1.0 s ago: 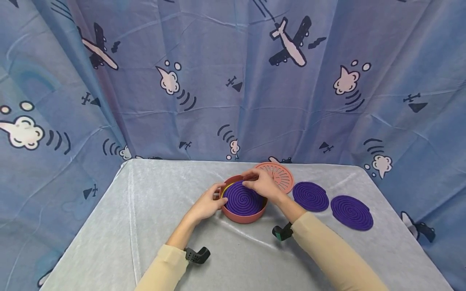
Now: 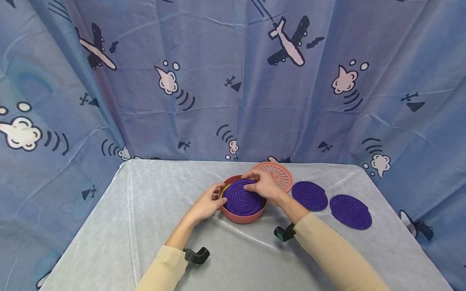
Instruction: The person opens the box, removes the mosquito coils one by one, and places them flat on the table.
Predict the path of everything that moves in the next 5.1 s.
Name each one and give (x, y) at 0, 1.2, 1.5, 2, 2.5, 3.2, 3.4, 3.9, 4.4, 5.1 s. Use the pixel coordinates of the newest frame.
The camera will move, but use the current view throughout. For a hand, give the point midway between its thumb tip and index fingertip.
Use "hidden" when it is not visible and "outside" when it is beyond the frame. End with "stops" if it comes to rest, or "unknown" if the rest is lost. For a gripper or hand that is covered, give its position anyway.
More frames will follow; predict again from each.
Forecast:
purple mosquito coil: (245, 197) (277, 201) (291, 208) (312, 222) (320, 229) (322, 233) stops
right hand: (251, 182) (286, 183) (300, 189) (321, 203) (328, 212) (330, 208) (320, 203) (291, 196) (274, 189) (269, 193)

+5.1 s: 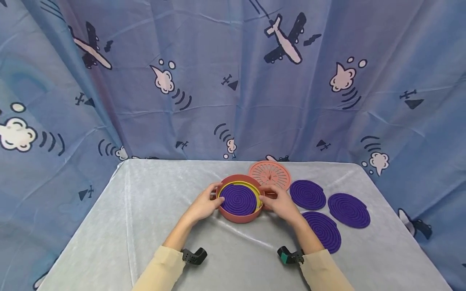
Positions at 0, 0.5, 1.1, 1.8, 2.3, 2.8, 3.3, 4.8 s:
purple mosquito coil: (238, 200) (238, 200) (238, 200) (240, 200) (242, 199) (240, 198) (240, 198) (186, 182)
left hand: (231, 190) (231, 183) (249, 177) (251, 182) (251, 183) (250, 183) (251, 185) (192, 169)

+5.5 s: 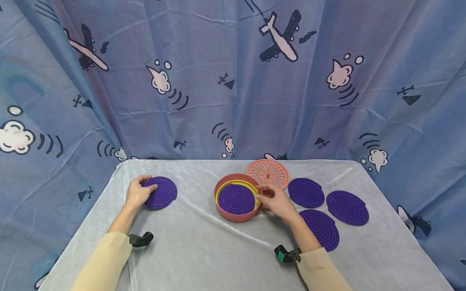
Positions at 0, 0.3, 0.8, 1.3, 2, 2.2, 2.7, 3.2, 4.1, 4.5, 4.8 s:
left hand: (163, 181) (161, 184) (164, 182) (184, 174) (218, 174) (225, 175) (245, 176) (255, 179) (256, 181) (254, 183) (254, 186)

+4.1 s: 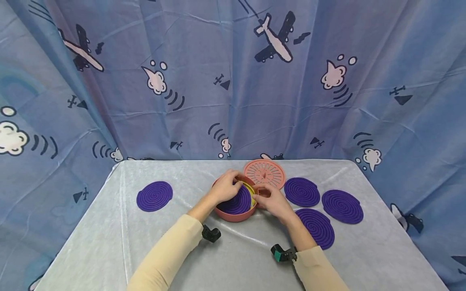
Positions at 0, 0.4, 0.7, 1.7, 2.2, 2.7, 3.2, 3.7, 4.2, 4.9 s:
purple mosquito coil: (234, 199) (233, 198) (233, 197) (229, 188) (210, 177) (190, 182) (193, 192) stops
left hand: (252, 180) (250, 183) (250, 185) (244, 174) (221, 162) (199, 165) (202, 176) (203, 172) (216, 169) (242, 173)

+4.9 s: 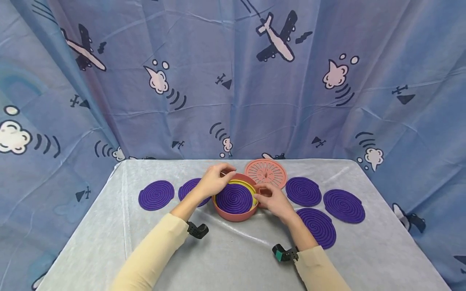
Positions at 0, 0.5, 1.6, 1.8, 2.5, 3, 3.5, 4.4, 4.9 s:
purple mosquito coil: (234, 198) (234, 198) (235, 199) (234, 198) (234, 197) (233, 195) (231, 190) (202, 195) (181, 205)
left hand: (244, 172) (253, 177) (254, 180) (253, 183) (252, 187) (250, 182) (246, 175) (218, 178) (196, 189)

